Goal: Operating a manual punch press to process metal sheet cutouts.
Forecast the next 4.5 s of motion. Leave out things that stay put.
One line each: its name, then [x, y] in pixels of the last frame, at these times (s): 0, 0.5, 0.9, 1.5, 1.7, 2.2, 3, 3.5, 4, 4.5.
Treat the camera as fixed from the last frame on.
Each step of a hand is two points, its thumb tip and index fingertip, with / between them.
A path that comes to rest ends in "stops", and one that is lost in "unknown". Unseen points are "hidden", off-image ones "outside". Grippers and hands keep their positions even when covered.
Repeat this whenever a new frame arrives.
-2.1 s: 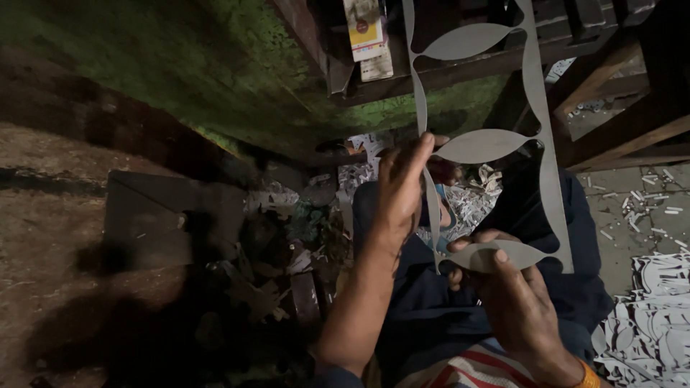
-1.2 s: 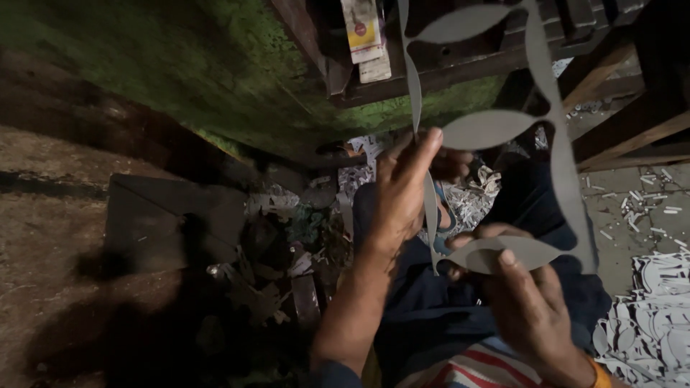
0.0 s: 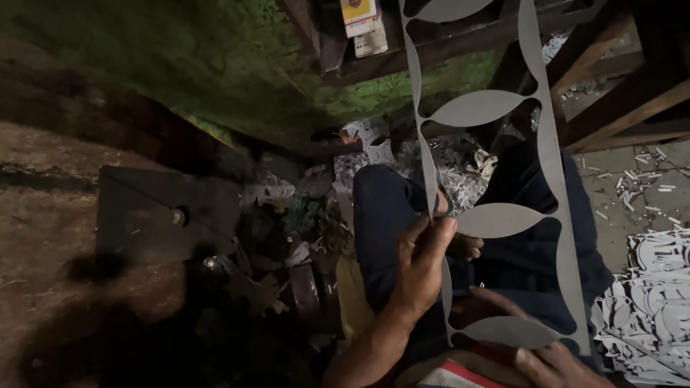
gray punched metal strip with leaf-shaped rungs: [480, 110] [480, 111] [478, 111] [489, 114] [490, 114] [577, 130] outside hidden hidden hidden
left hand: [444, 221]/[465, 227] [447, 225]/[466, 232] [445, 225]/[465, 236] [427, 32]/[446, 14] [423, 32]/[442, 21] [535, 164]/[549, 151] outside [605, 254]/[610, 245] [464, 203]/[464, 203] [464, 197]/[465, 193]
right hand: [527, 359]/[516, 330] [533, 366]/[527, 330] [530, 358]/[525, 329] [514, 297]/[481, 304] [526, 286]/[511, 296] [656, 335]/[619, 331] outside/[682, 355] [628, 338]/[598, 328] [616, 225]/[603, 218] [488, 200]/[479, 198]

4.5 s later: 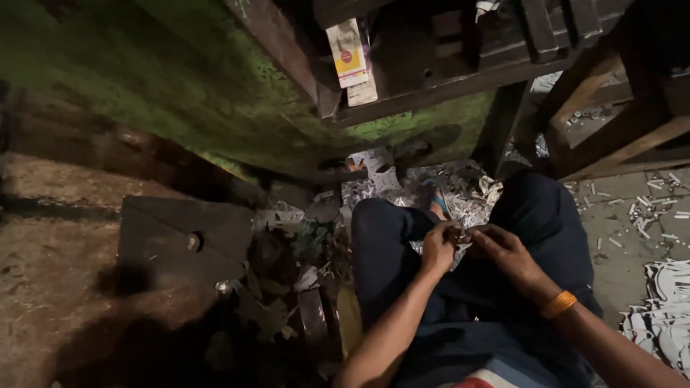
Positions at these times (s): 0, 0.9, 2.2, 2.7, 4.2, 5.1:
gray punched metal strip with leaf-shaped rungs: hidden hidden [436, 60] [436, 60] [447, 97] [450, 97]
left hand: [456, 228]/[457, 225] [450, 235]/[453, 228] [451, 233]/[454, 230] [449, 228]/[447, 226] [445, 221]/[442, 219] [445, 219]/[439, 216]
right hand: [480, 235]/[470, 232] [487, 239]/[476, 236] [487, 236]/[472, 235] [455, 172]/[434, 162] [475, 134]/[449, 135] [476, 149]/[454, 148]

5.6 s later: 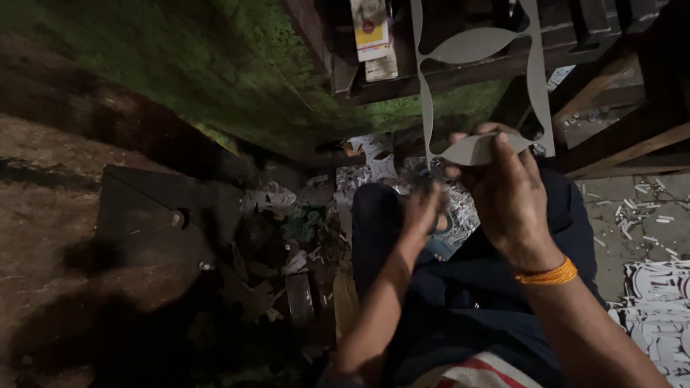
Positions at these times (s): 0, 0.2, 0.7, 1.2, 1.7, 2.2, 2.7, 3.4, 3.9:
gray punched metal strip with leaf-shaped rungs: [480, 81] [494, 82] [501, 74] [489, 143] [488, 146] [493, 144] [494, 149] [493, 151] [500, 138]
left hand: [437, 185]/[440, 186] [406, 98]/[418, 94] [425, 23]/[434, 7] [435, 132]/[442, 117] [436, 130]/[445, 114] [427, 61]/[438, 64] [438, 53]/[448, 65] [440, 56]/[449, 66] [431, 18]/[449, 27]
right hand: [505, 136]/[484, 133] [513, 135]/[491, 131] [521, 136]/[499, 128] [517, 241]/[491, 231] [517, 241]/[488, 232] [520, 242]/[492, 233] [520, 245]/[492, 235] [521, 245]/[492, 237] [528, 252]/[497, 239]

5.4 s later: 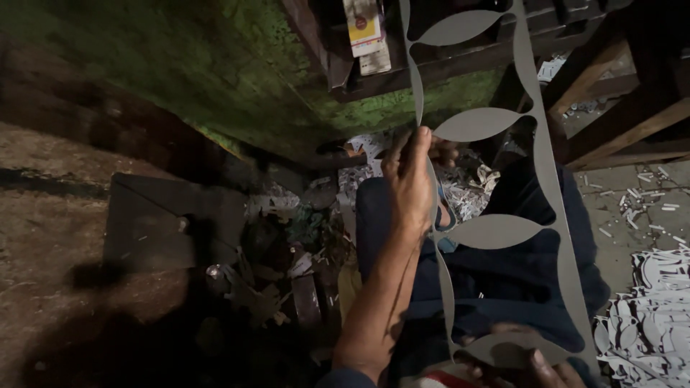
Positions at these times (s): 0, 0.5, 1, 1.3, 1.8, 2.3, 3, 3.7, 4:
gray punched metal strip with leaf-shaped rungs: [479, 127] [483, 123] [485, 121] [486, 122] [489, 122] [489, 123] [494, 122] [539, 131] [578, 123]
left hand: [421, 130]/[440, 136] [428, 129]/[446, 136] [431, 128]/[450, 137] [431, 128]/[450, 137] [435, 127]/[453, 138] [435, 129]/[452, 139] [435, 126]/[455, 138] [471, 144]/[490, 144] [510, 154]/[527, 151]

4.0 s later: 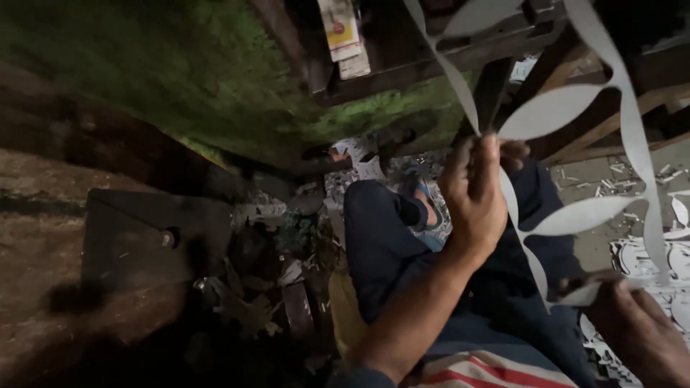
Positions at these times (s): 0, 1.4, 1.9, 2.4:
gray punched metal strip with leaf-shaped rungs: [550, 113] [569, 133] outside outside
left hand: [488, 142]/[504, 139] [563, 281]/[562, 285] unknown
right hand: [616, 283]/[586, 283] [545, 336]/[519, 331] unknown

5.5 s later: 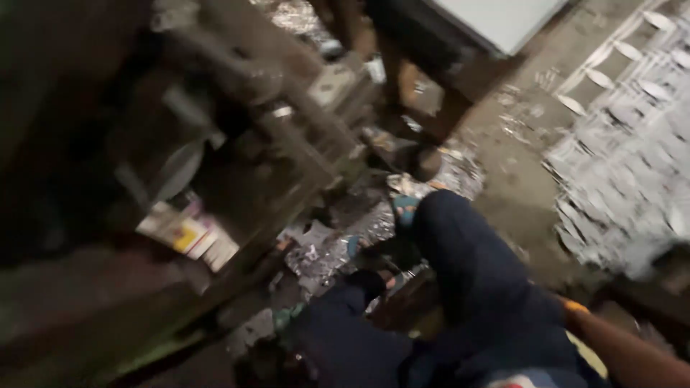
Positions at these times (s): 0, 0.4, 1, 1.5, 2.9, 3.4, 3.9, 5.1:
gray punched metal strip with leaf-shaped rungs: [167, 156] [167, 156] [167, 156] [167, 156] [269, 178] [257, 173] [318, 243] [332, 230]
right hand: [541, 283]/[538, 278] [512, 219]/[510, 216] [527, 186]/[525, 187] [388, 227]/[375, 220] [306, 282]/[293, 265] [265, 304]/[246, 273] [398, 384]/[368, 335] [402, 371]/[382, 342]

